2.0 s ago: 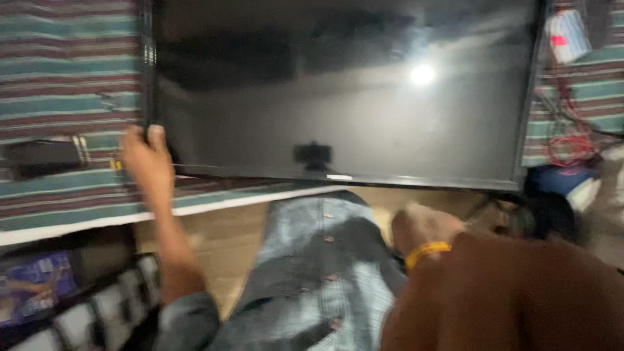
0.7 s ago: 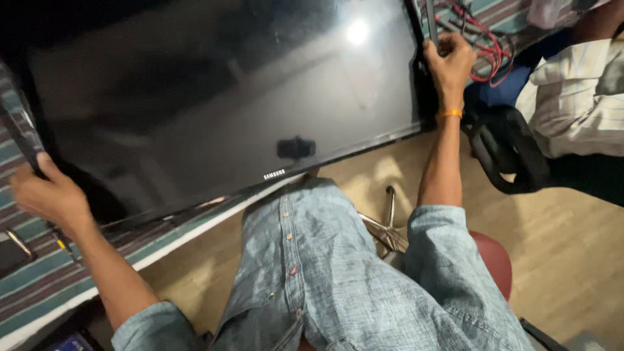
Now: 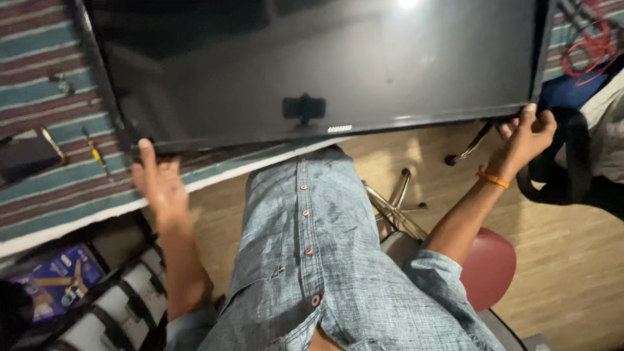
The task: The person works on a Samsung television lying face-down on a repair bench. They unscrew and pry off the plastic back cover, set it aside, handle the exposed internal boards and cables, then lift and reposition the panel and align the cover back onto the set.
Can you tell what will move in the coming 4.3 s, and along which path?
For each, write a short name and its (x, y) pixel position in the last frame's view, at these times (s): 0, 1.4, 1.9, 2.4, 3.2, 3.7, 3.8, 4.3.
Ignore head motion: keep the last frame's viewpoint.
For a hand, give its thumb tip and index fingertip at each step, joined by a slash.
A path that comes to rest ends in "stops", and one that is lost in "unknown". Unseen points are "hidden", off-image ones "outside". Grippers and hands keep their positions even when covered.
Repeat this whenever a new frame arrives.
black Samsung flat-screen television: (317, 44) hidden (477, 79) (387, 46) (322, 48) (326, 43) (324, 39) (328, 36)

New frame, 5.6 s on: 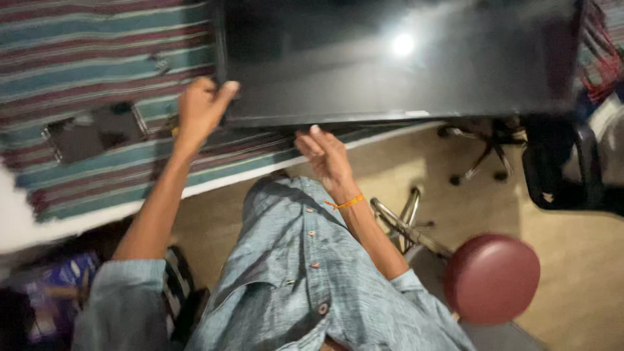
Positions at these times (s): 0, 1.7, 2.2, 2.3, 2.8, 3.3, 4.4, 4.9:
black Samsung flat-screen television: (400, 49) (339, 43) (368, 35) (365, 34) (389, 25) (370, 12) (347, 20) (344, 65)
right hand: (319, 130)/(314, 135) (545, 67)/(557, 74) unknown

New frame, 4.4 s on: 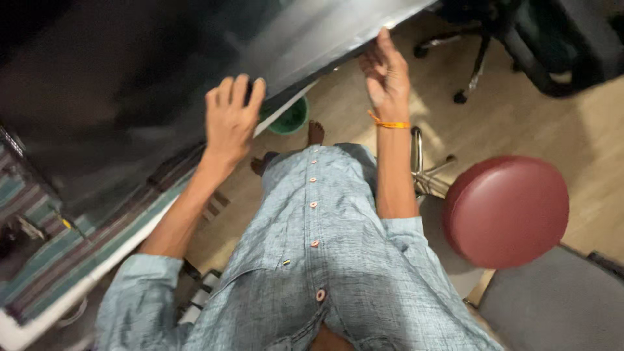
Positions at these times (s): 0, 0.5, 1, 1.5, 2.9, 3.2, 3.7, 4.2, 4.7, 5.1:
black Samsung flat-screen television: (161, 59) (206, 88) (140, 94) (118, 57) (193, 112) (190, 91) (182, 96) (185, 93) (179, 100) (182, 95)
left hand: (254, 106)/(258, 82) (200, 135)/(194, 117) (186, 166)/(166, 146) (151, 179)/(136, 164) (154, 177)/(138, 162) (102, 205)/(82, 193) (93, 209)/(76, 199) (86, 217)/(76, 205) (83, 220)/(70, 206) (47, 185)/(50, 186)
right hand: (386, 38)/(381, 40) (391, 28)/(385, 24) (356, 74)/(351, 68) (176, 152)/(183, 142) (162, 153)/(179, 168) (169, 144)/(176, 150) (125, 178)/(133, 183) (106, 178)/(124, 186) (107, 179)/(121, 186) (125, 190)/(131, 185)

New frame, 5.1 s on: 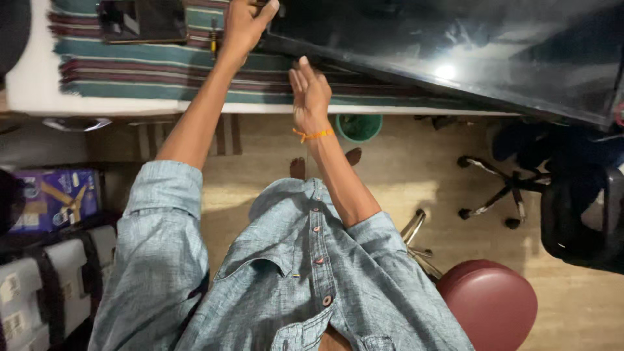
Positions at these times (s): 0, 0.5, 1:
black Samsung flat-screen television: (449, 37) (436, 29) (429, 29)
left hand: (275, 1)/(265, 4) outside/(254, 5) (248, 1)/(240, 9)
right hand: (307, 60)/(305, 61) (608, 97)/(620, 100) (622, 80)/(621, 96)

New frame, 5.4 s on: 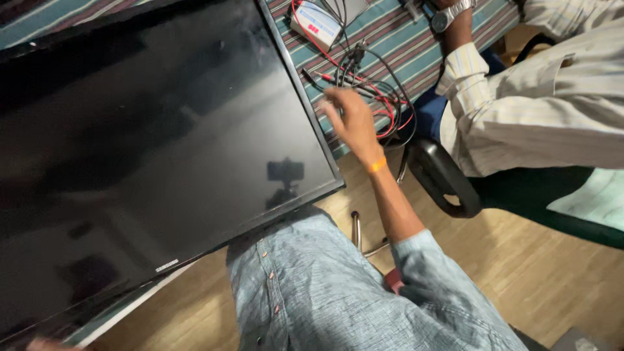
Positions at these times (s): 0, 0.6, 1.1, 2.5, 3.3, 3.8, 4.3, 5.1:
black Samsung flat-screen television: (137, 156) (97, 200) (87, 249) (121, 254) (162, 229) (253, 123) (181, 169) (150, 180)
left hand: (79, 299)/(42, 314) (206, 246)/(210, 224) (244, 214)/(244, 201) (233, 201)/(240, 192) (254, 195)/(249, 185) unknown
right hand: (320, 107)/(326, 91) (277, 216)/(299, 206) (270, 208)/(270, 212) (303, 177)/(304, 181) (315, 164)/(323, 181) (370, 125)/(383, 115) (354, 106)/(367, 111) (343, 124)/(359, 135)

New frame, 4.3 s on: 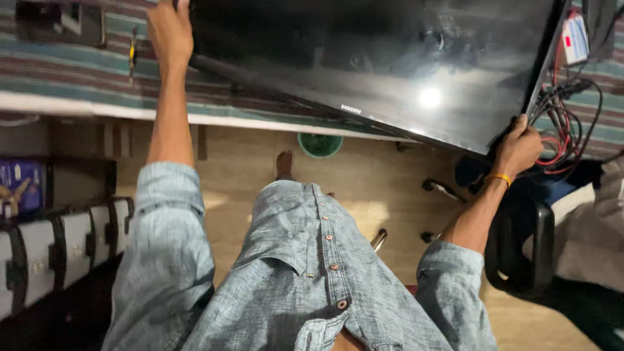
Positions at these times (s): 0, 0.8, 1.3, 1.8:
black Samsung flat-screen television: (375, 49) (320, 49) (324, 52) (379, 38)
right hand: (524, 112)/(522, 127) (510, 116)/(509, 136) (512, 118)/(515, 137) (531, 113)/(534, 128)

